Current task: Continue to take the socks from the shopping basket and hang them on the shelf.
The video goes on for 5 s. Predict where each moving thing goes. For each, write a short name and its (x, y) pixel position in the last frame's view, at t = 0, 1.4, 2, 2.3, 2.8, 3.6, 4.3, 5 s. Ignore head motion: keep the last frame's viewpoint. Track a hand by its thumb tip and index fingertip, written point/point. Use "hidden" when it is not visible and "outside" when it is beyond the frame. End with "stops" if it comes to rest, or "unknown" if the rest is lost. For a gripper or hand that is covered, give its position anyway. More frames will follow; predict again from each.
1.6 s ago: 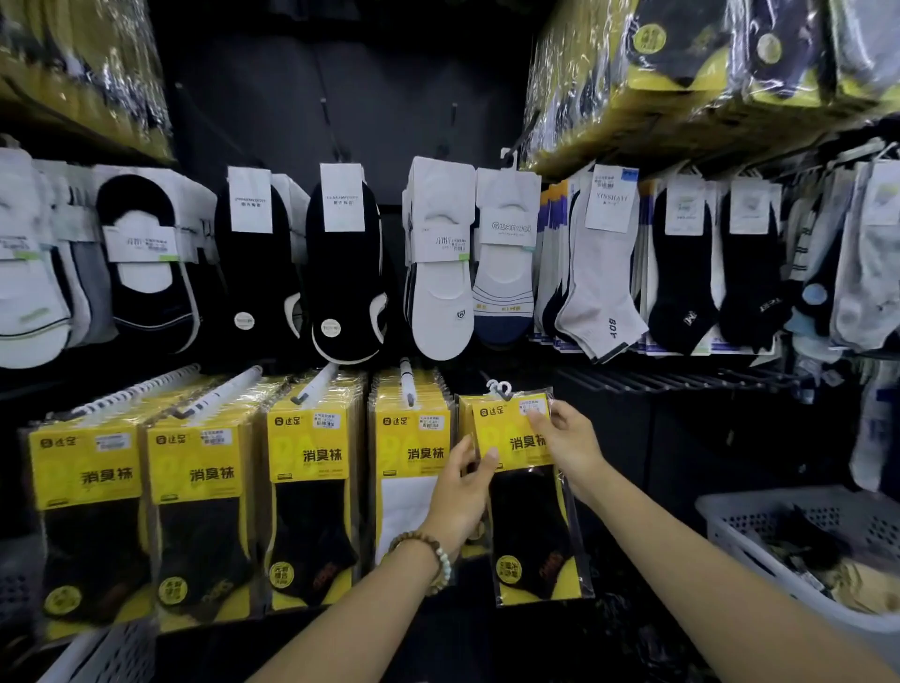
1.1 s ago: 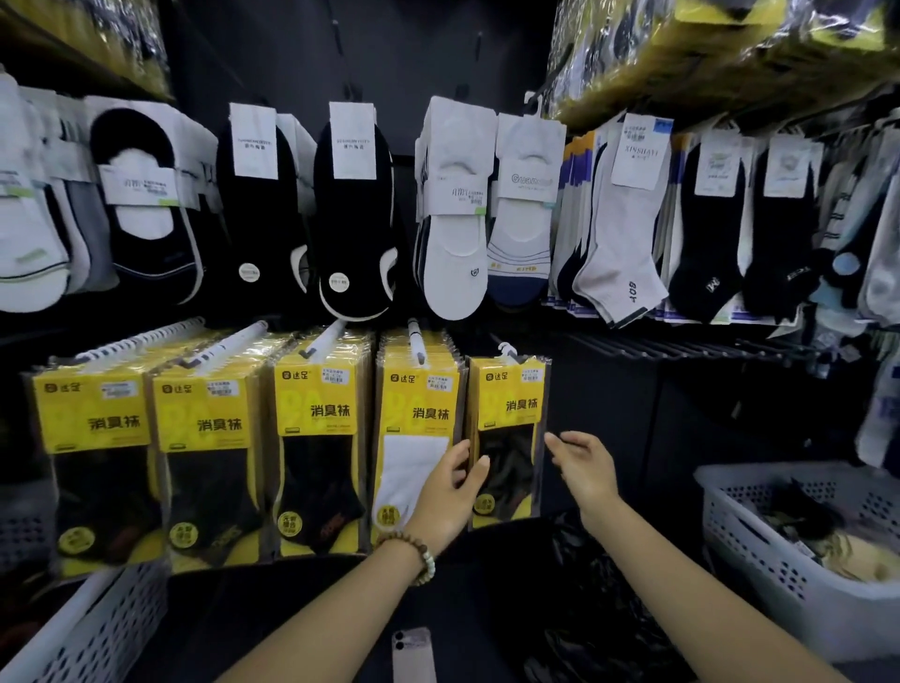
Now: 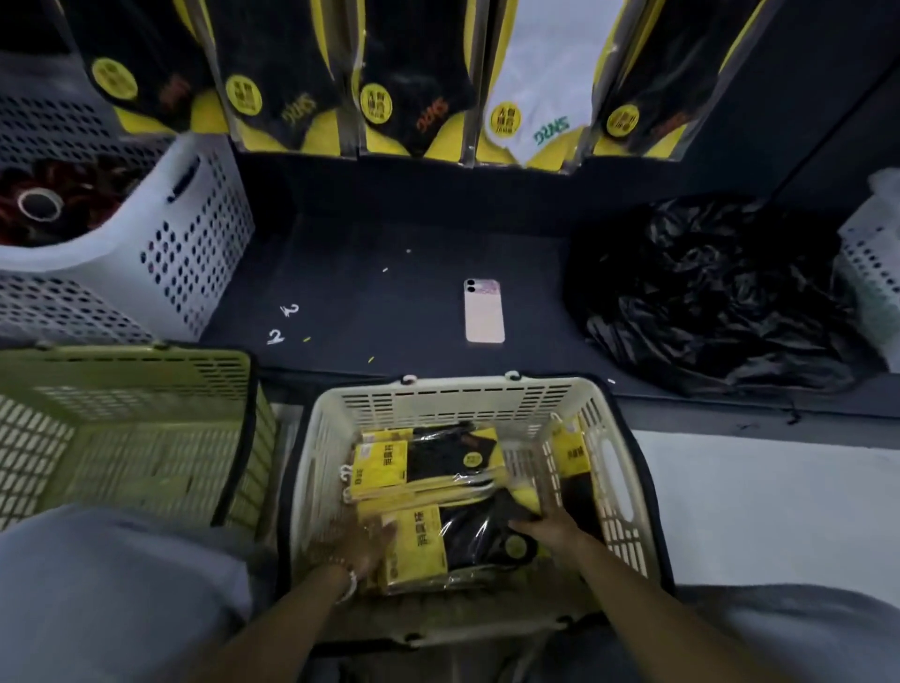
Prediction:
yellow pack of plain black socks: (457, 535) (500, 259) (712, 110) (747, 115) (748, 31) outside outside hidden
yellow pack of black socks with olive logo: hidden hidden (576, 21) (607, 70) (589, 30) (608, 97) (767, 58) (725, 3)
left hand: (399, 521)/(396, 522) (429, 136)/(445, 131) outside outside outside outside outside outside
right hand: (505, 522)/(537, 487) (624, 255)/(653, 221) outside outside outside outside outside outside

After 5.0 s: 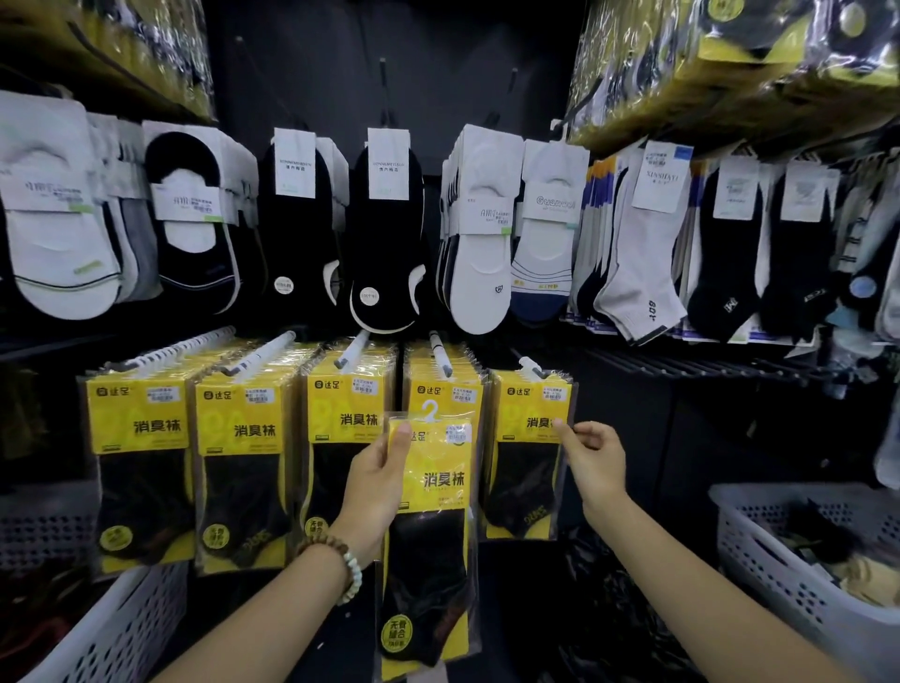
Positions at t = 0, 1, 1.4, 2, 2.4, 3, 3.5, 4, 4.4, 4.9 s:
yellow pack of black socks with olive logo: (526, 453) (538, 398) hidden hidden hidden hidden hidden hidden hidden hidden
yellow pack of black socks with red logo: (426, 542) (517, 550) (546, 485) (525, 447) stops
left hand: (404, 421)/(423, 444) (507, 425)/(508, 453) (531, 425)/(507, 402) (506, 447)/(485, 429) outside/(415, 675) outside outside outside outside (411, 679)/(398, 654)
right hand: (555, 418)/(566, 424) (539, 433)/(528, 433) (562, 390)/(556, 392) (560, 423)/(573, 429) outside outside outside outside outside (458, 622)/(472, 591)

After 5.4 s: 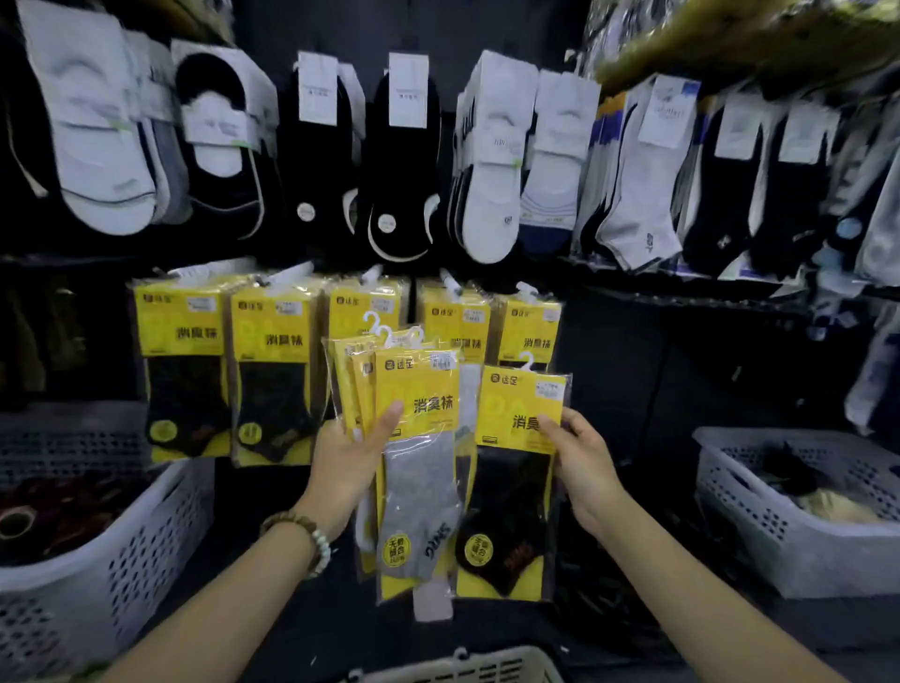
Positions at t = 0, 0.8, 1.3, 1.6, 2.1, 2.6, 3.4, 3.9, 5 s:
yellow pack of black socks with red logo: (513, 482) (529, 365) (545, 284) (545, 284) hidden hidden hidden hidden hidden
yellow pack of gray socks with black logo: (418, 472) (449, 379) (491, 401) (539, 414) (530, 385) (529, 365) hidden hidden hidden
yellow pack of black socks with red logo: hidden hidden (440, 343) (440, 386) (442, 381) (458, 398) (549, 392) (524, 382) hidden
yellow pack of plain white socks: (364, 507) (394, 414) hidden hidden hidden hidden (437, 397) (448, 397) (526, 391)
left hand: (399, 402)/(398, 421) (426, 314)/(407, 346) (471, 332)/(465, 352) (427, 316)/(416, 344) (422, 308)/(419, 334) (449, 320)/(438, 355) (429, 323)/(440, 345) (447, 322)/(446, 351) (511, 353)/(499, 348)
right hand: (539, 417)/(533, 410) (562, 353)/(573, 364) (504, 330)/(505, 333) (566, 351)/(559, 349) (548, 330)/(550, 337) (535, 328)/(525, 339) (571, 325)/(568, 321) (561, 353)/(571, 360) (556, 333)/(556, 332)

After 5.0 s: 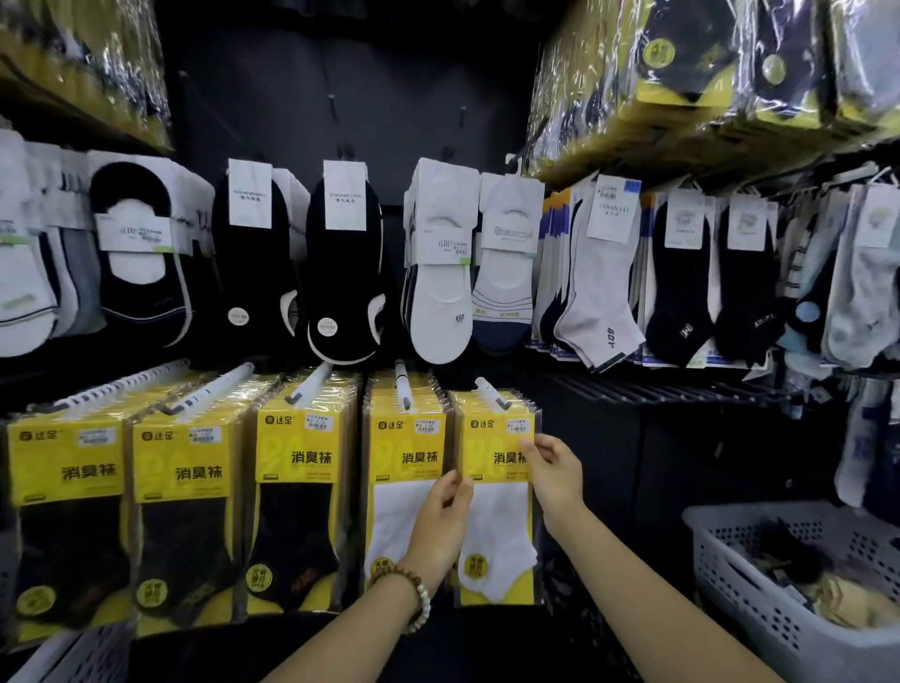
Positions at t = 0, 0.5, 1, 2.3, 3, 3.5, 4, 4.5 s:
yellow pack of black socks with red logo: hidden hidden outside outside outside outside (508, 603) (502, 511)
yellow pack of plain gray socks: hidden hidden hidden hidden outside outside (347, 610) (365, 549)
left hand: (470, 473)/(458, 461) (415, 598)/(405, 579) outside outside outside outside/(396, 682) (341, 542)/(354, 532) (354, 486)/(361, 473)
right hand: (521, 440)/(521, 438) (507, 583)/(514, 562) outside outside outside (443, 661)/(457, 628) (535, 517)/(523, 507) (517, 452)/(515, 446)

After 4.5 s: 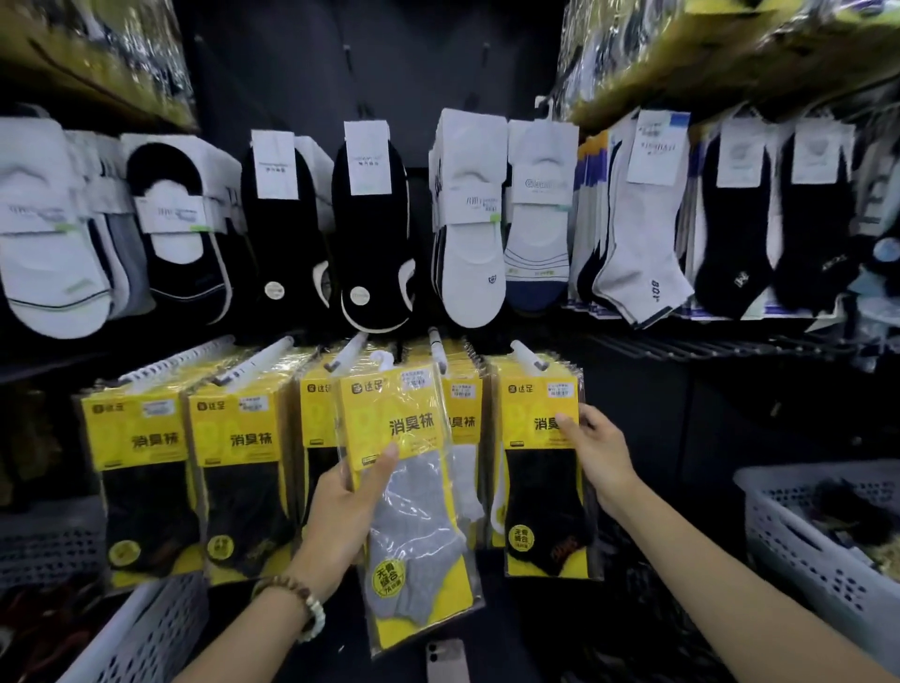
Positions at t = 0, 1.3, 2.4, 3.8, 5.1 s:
yellow pack of black socks with red logo: (543, 472) (525, 400) hidden hidden hidden
yellow pack of plain gray socks: (409, 507) (469, 556) (531, 447) hidden hidden
yellow pack of white socks with green logo: hidden (390, 557) (407, 536) (537, 471) hidden
yellow pack of plain black socks: hidden hidden hidden (408, 507) (561, 467)
left hand: (395, 448)/(401, 436) (400, 470)/(408, 473) (402, 456)/(405, 450) (383, 437)/(390, 439) (537, 433)/(510, 417)
right hand: (557, 414)/(554, 407) (492, 474)/(487, 462) (553, 435)/(555, 447) (556, 399)/(549, 398) (569, 403)/(563, 401)

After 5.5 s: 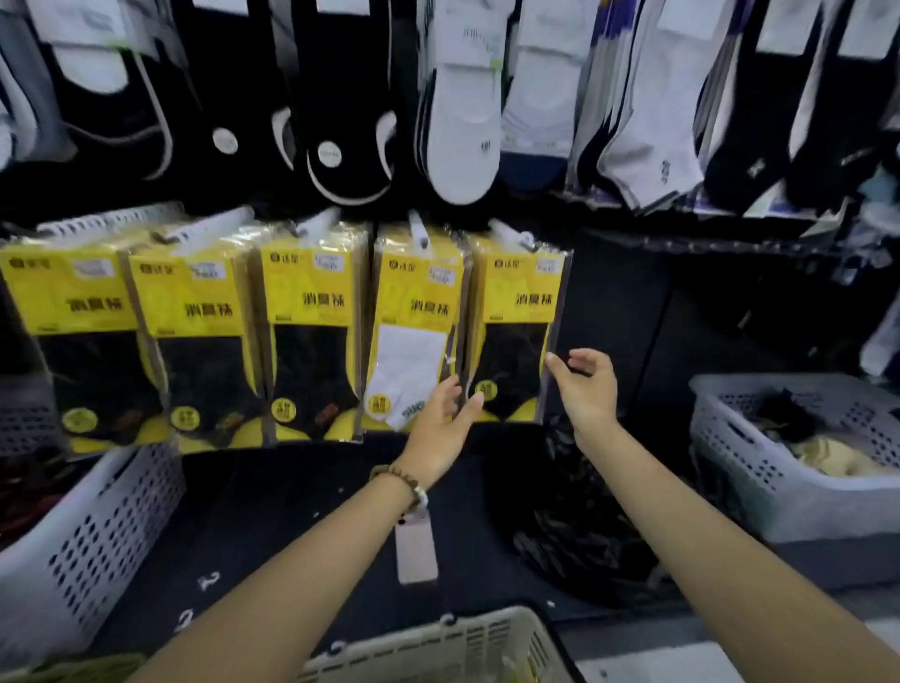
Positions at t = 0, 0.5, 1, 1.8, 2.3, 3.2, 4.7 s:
yellow pack of plain white socks: hidden outside outside (409, 632) (422, 521) (528, 362) (484, 354)
yellow pack of black socks with olive logo: hidden hidden hidden hidden hidden (406, 413) (541, 363)
yellow pack of plain gray socks: hidden hidden hidden hidden hidden (347, 325) (407, 407)
left hand: (479, 391)/(461, 373) outside outside (357, 617)/(384, 611) (406, 456)/(399, 417) (380, 324)/(390, 327) (384, 309)/(359, 357)
right hand: (548, 351)/(566, 351) outside outside (479, 619)/(468, 611) (449, 430)/(463, 403) (546, 293)/(538, 291) (568, 286)/(563, 277)

